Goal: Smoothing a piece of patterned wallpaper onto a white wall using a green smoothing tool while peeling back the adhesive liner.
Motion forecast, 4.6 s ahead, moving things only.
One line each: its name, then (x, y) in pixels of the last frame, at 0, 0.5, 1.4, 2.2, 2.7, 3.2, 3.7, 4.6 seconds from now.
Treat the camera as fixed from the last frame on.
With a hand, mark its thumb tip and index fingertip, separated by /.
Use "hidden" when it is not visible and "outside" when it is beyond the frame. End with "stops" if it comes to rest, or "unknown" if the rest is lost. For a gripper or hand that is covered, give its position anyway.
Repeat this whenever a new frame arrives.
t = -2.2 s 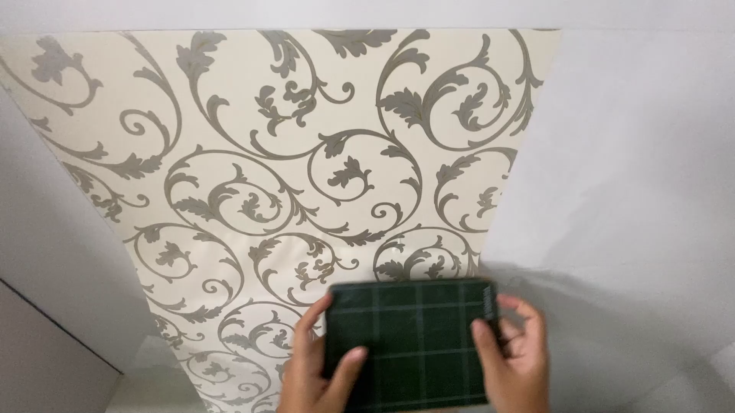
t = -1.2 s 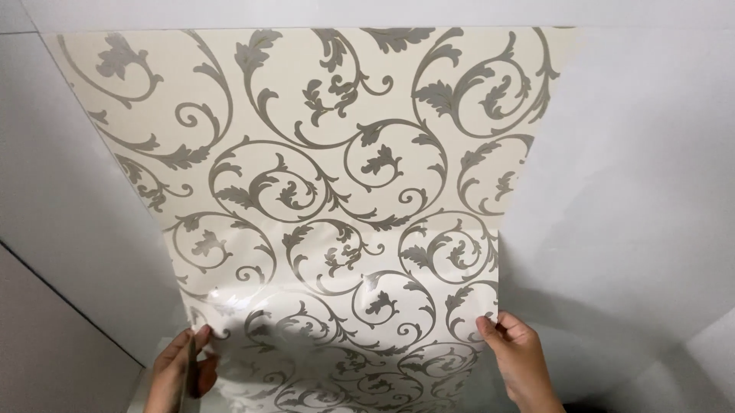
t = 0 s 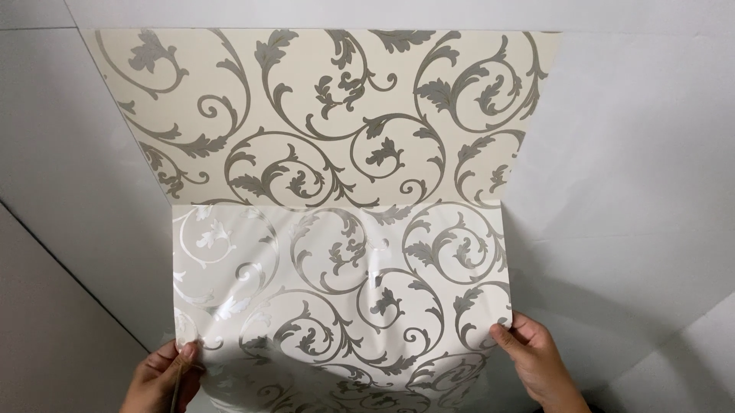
dark green gridded smoothing board: (177, 390) (183, 381) (291, 363) (347, 195) (378, 174) (369, 127) (421, 159) (264, 280)
cream floral patterned wallpaper sheet: (342, 216) (339, 220) (382, 195) stops
left hand: (192, 344)/(204, 342) (203, 328)/(210, 344) (221, 295)/(239, 305) (337, 232)/(284, 261) (369, 195)/(346, 169) (365, 162)/(339, 136) (419, 178)/(389, 159) (250, 273)/(232, 275)
right hand: (494, 327)/(484, 310) (488, 317)/(479, 309) (319, 354)/(316, 345) (515, 199)/(530, 166) (514, 190)/(535, 154) (516, 192)/(536, 156) (517, 190)/(535, 157) (514, 240)/(511, 241)

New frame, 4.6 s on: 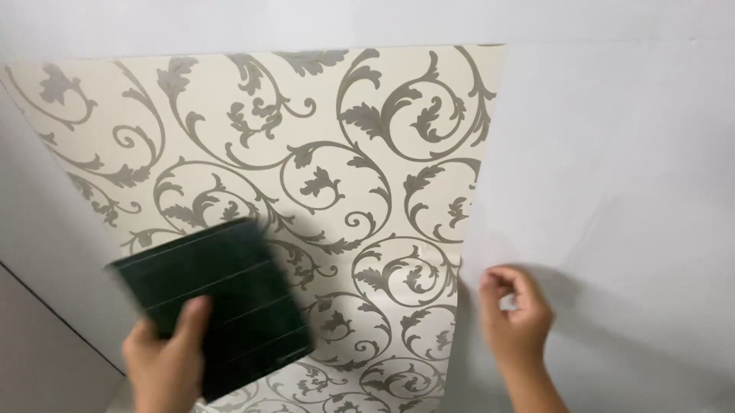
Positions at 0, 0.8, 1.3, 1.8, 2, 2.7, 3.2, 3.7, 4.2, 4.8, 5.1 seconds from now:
dark green gridded smoothing board: (218, 307) (369, 206) (394, 205) (393, 204) (273, 168) (426, 203) (311, 194) (421, 213) (127, 303) (434, 356) (424, 348)
left hand: (200, 299)/(188, 300) (365, 214)/(350, 228) (392, 214)/(375, 231) (379, 214)/(352, 218) (275, 186)/(266, 204) (417, 210)/(398, 226) (308, 202)/(289, 201) (409, 219)/(389, 233) (91, 318)/(104, 365) (406, 378)/(406, 369) (402, 386)/(415, 366)
right hand: (493, 276)/(489, 277) (495, 257)/(530, 220) (493, 256)/(527, 222) (493, 257)/(523, 224) (495, 258)/(527, 224) (498, 259)/(530, 228) (498, 260)/(532, 225) (497, 259)/(531, 225) (501, 266)/(530, 233) (430, 387)/(443, 361) (428, 377)/(457, 347)

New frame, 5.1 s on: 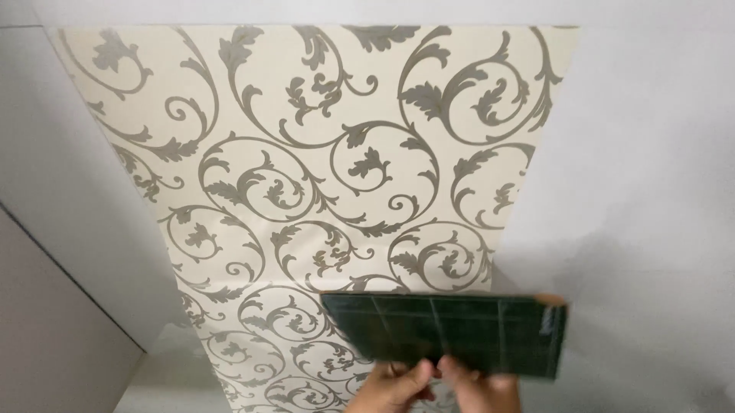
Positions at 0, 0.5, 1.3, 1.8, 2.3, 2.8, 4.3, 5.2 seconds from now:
dark green gridded smoothing board: (448, 333) (525, 194) (474, 192) (424, 179) (434, 168) (435, 148) (334, 125) (293, 129)
left hand: (430, 368)/(439, 350) (178, 297)/(181, 289) (223, 305)/(229, 298) (226, 303)/(233, 297) (224, 298)/(232, 294) (225, 299)/(233, 294) (230, 299)/(234, 302) (232, 297)/(234, 301)
right hand: (451, 360)/(477, 333) (526, 227)/(563, 197) (451, 214)/(515, 189) (400, 203)/(459, 167) (415, 191)/(479, 161) (406, 177)/(472, 127) (324, 153)/(376, 114) (305, 166)/(340, 124)

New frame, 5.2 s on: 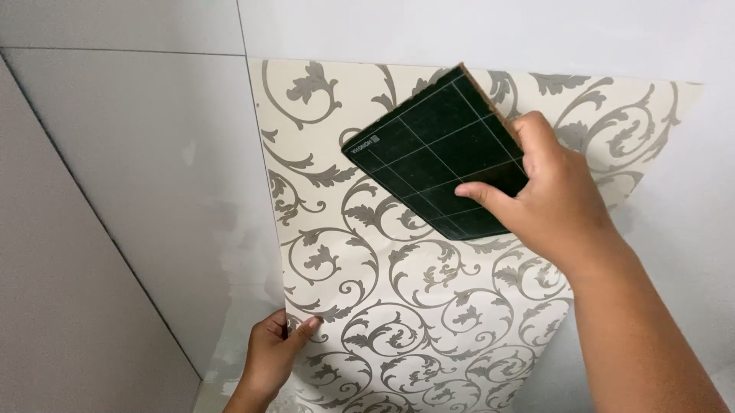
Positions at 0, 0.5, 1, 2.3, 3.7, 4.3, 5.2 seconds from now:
dark green gridded smoothing board: (442, 158) (434, 147) (451, 149) (463, 169) (528, 183) (531, 178) (519, 181)
cream floral patterned wallpaper sheet: (439, 245) (440, 246) (442, 247) (437, 260) (438, 241) (432, 246) (423, 249)
left hand: (316, 319)/(315, 323) (315, 320)/(317, 320) (317, 319)/(317, 323) (319, 321)/(316, 327) (318, 321)/(303, 335) (320, 322)/(306, 337) (320, 321)/(314, 329)
right hand: (460, 193)/(491, 154) (448, 175)/(491, 131) (466, 178)/(516, 137) (460, 194)/(519, 164) (519, 204)/(577, 166) (511, 196)/(575, 171) (500, 203)/(563, 180)

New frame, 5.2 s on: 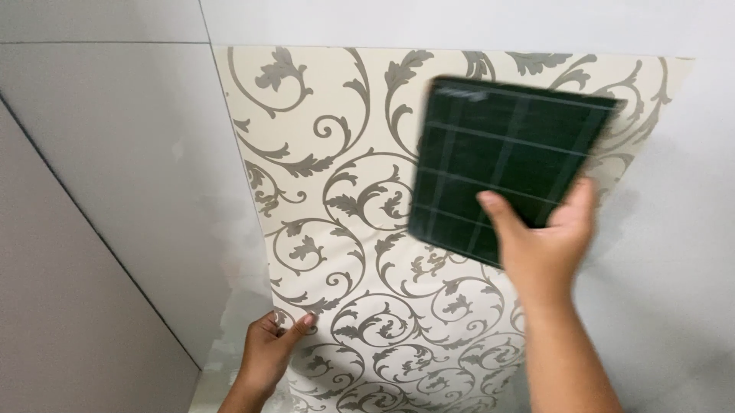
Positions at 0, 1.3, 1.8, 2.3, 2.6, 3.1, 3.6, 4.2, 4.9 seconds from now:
dark green gridded smoothing board: (505, 170) (522, 180) (499, 155) (377, 154) (355, 143) (323, 138) (272, 176) (249, 239) (326, 181)
cream floral patterned wallpaper sheet: (416, 241) (419, 235) (427, 241) (429, 247) (430, 239) (432, 234) (426, 243) (438, 250) (433, 240)
left hand: (313, 316)/(308, 324) (306, 306)/(310, 301) (306, 306)/(311, 300) (310, 305)/(315, 298) stops
right hand: (487, 193)/(551, 168) (502, 202)/(567, 175) (472, 185)/(542, 140) (390, 184)/(434, 138) (374, 169)/(413, 130) (349, 177)/(374, 135) (308, 196)/(307, 160) (280, 205)/(259, 219) (349, 192)/(350, 183)

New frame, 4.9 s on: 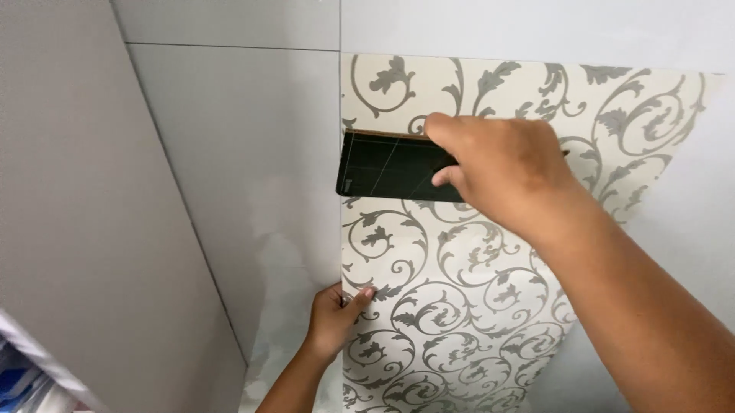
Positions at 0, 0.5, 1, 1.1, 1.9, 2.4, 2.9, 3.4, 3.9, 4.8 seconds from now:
dark green gridded smoothing board: (419, 168) (494, 185) (520, 211) (518, 231) (527, 278) (524, 287) (527, 284) (530, 277) (529, 280) (535, 286)
left hand: (371, 289)/(374, 286) (369, 290)/(371, 293) (333, 284)/(328, 273) (341, 283)/(337, 272) (484, 286)/(449, 243) (486, 292)/(450, 250) (487, 285)/(453, 244) (489, 278)/(454, 236) (488, 282)/(453, 240) (502, 286)/(473, 241)
right hand: (441, 177)/(442, 169) (520, 195)/(539, 188) (557, 229)/(548, 211) (559, 247)/(537, 224) (539, 334)/(530, 269) (538, 329)/(524, 280) (546, 322)/(535, 277) (554, 314)/(537, 270) (554, 318)/(537, 271) (559, 323)/(552, 275)

